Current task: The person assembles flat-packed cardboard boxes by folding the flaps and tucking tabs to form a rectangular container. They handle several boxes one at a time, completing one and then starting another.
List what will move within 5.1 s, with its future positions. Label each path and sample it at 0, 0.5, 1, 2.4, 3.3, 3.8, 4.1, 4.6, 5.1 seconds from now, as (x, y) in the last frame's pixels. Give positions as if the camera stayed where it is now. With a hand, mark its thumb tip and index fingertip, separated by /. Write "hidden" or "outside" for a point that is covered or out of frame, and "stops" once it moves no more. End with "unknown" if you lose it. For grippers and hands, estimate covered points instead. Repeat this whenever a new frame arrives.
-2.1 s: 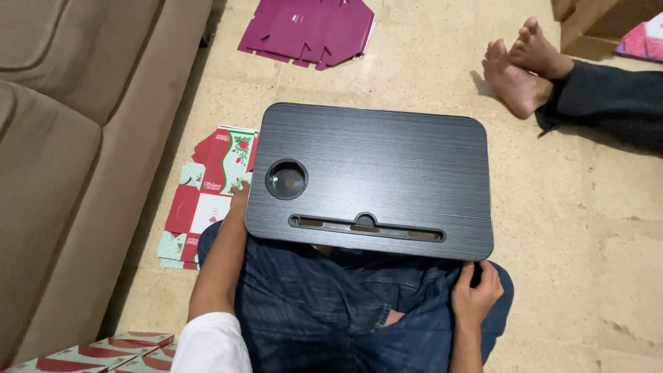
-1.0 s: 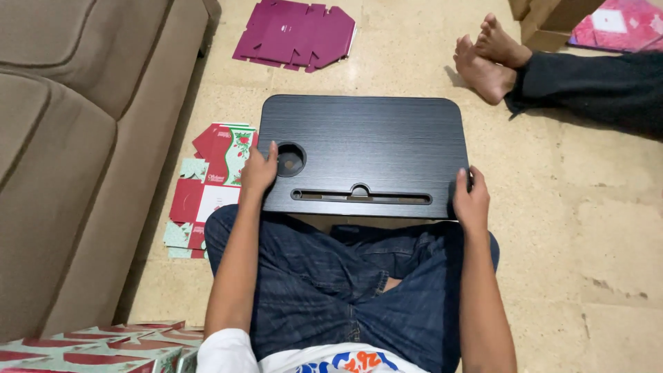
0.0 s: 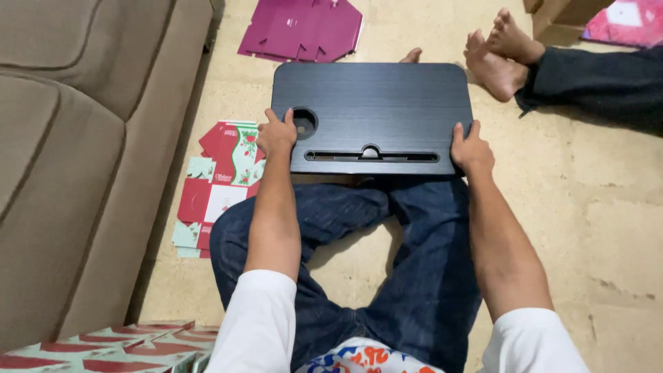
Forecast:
black lap desk: (372, 115) (372, 114) (369, 120) (366, 232) (376, 241) stops
red and green floral cardboard box blank: (228, 190) (228, 190) (228, 190) (228, 190) (228, 190) (228, 190) (228, 190) (230, 188) (210, 179)
left hand: (288, 109)/(270, 114) (289, 103)/(272, 110) (288, 110)/(269, 117) (272, 224)/(252, 224) (278, 243)/(259, 244) (245, 229)/(236, 224) (266, 240)/(262, 228) (255, 244)/(254, 235) (176, 204)/(167, 198)
right hand: (459, 123)/(475, 123) (459, 124)/(472, 124) (466, 136)/(473, 132) (477, 274)/(488, 264) (482, 279)/(494, 268) (485, 275)/(494, 265) (491, 274)/(496, 267) stops

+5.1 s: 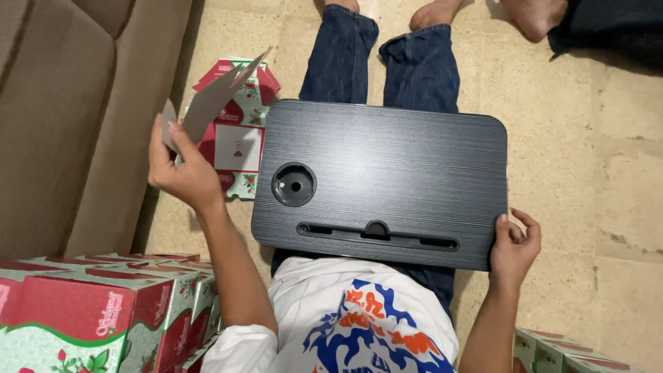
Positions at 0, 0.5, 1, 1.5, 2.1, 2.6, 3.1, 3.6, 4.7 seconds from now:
red and green floral cardboard box blank: (210, 106) (212, 89) (215, 98) (385, 176) (379, 162) (375, 156) stops
left hand: (173, 122)/(163, 114) (143, 110)/(129, 102) (136, 177)/(148, 147) (425, 291)/(421, 262) (421, 178)/(413, 140) (420, 154)/(420, 128) stops
right hand: (504, 218)/(515, 215) (502, 216)/(508, 212) (513, 218)/(525, 212) (466, 191)/(480, 168) (479, 165)/(475, 151) (428, 167)/(425, 155) (442, 128)/(447, 122) (439, 137)/(448, 126) (431, 200)/(451, 165)

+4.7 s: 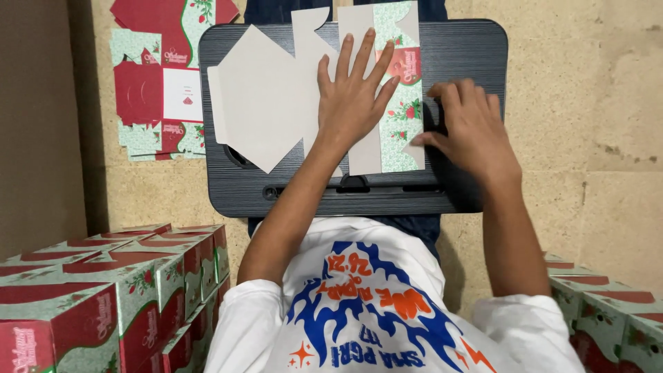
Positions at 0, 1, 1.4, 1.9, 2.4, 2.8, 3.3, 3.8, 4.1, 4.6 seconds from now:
red and green floral cardboard box blank: (338, 91) (400, 107) (344, 103) (346, 104) (347, 102) (346, 103) (360, 105) (365, 103) (372, 103) (437, 100)
left hand: (396, 80)/(391, 41) (389, 126)/(379, 92) (244, 77)/(235, 61) (381, 101)/(370, 61) (379, 96)/(371, 58) (380, 96)/(370, 59) (361, 84)/(363, 47) (323, 136)/(312, 111) (322, 138)/(318, 112) (353, 147)/(329, 110)
right hand: (413, 141)/(435, 95) (452, 113)/(445, 88) (393, 129)/(383, 114) (410, 62)/(412, 57) (409, 69)/(413, 40) (411, 120)/(413, 99) (374, 190)/(384, 142) (373, 188)/(391, 140) (402, 178)/(410, 148) (470, 193)/(463, 176)

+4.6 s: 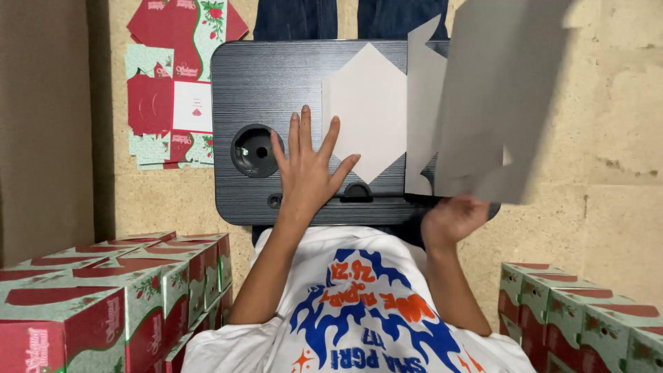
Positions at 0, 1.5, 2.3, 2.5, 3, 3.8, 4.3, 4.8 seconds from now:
red and green floral cardboard box blank: (440, 114) (339, 111) (338, 120) (336, 120) (327, 95) (337, 135) (336, 125) (337, 123)
left hand: (359, 157)/(336, 122) (394, 98)/(389, 66) (354, 86)/(351, 45) (298, 130)/(260, 104) (182, 172)/(203, 105) (380, 128)/(360, 97) (415, 105)/(416, 77) (417, 105)/(417, 88)
right hand: (472, 204)/(466, 188) (418, 74)/(422, 49) (420, 157)/(428, 125) (401, 193)/(406, 158) (347, 213)/(403, 154) (446, 151)/(455, 128) (452, 92)/(453, 85) (452, 111)/(437, 96)

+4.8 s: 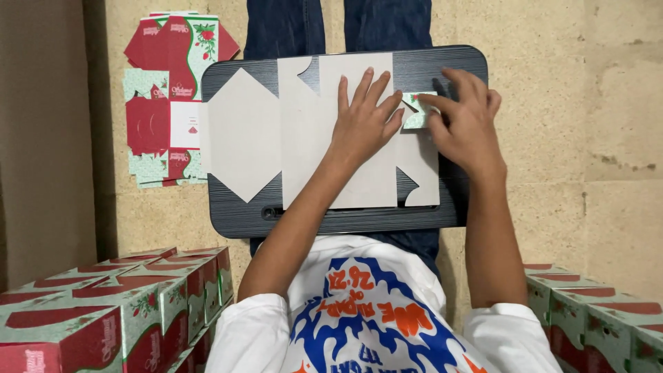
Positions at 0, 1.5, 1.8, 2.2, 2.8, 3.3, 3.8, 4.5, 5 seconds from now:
red and green floral cardboard box blank: (323, 133) (325, 133) (345, 146) (342, 148) stops
left hand: (400, 110)/(399, 95) (403, 108)/(410, 78) (349, 103)/(324, 74) (348, 115)/(321, 86) (351, 126)/(349, 138) (353, 148)/(350, 138) (354, 146)/(352, 133) (355, 149)/(342, 139) (353, 142)/(343, 108)
right hand: (434, 115)/(418, 101) (413, 118)/(414, 97) (418, 120)/(425, 88) (398, 76)/(411, 58) (414, 100)/(410, 108) (352, 126)/(343, 122) (388, 109)/(371, 115) (442, 97)/(419, 95) (363, 134)/(367, 104)

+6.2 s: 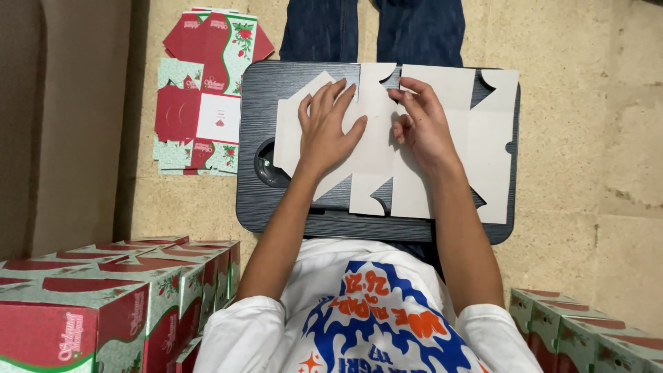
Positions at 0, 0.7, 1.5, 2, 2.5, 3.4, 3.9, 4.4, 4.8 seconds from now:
red and green floral cardboard box blank: (398, 140) (397, 142) (399, 142) (399, 143) (400, 142) (397, 141) (396, 138) (401, 139) (395, 123)
left hand: (365, 118)/(355, 90) (349, 121)/(368, 113) (361, 123)/(361, 115) (364, 122)/(361, 112) (364, 122)/(362, 109) (372, 124)/(369, 100) (372, 123)/(368, 103) (381, 154)/(384, 127) (380, 142)/(379, 124)
right hand: (406, 93)/(402, 82) (398, 99)/(386, 97) (368, 126)/(363, 113) (371, 125)/(361, 111) (407, 125)/(393, 112) (367, 227)/(359, 186) (387, 198)/(377, 193) (383, 149)/(389, 135) (363, 181)/(360, 169)

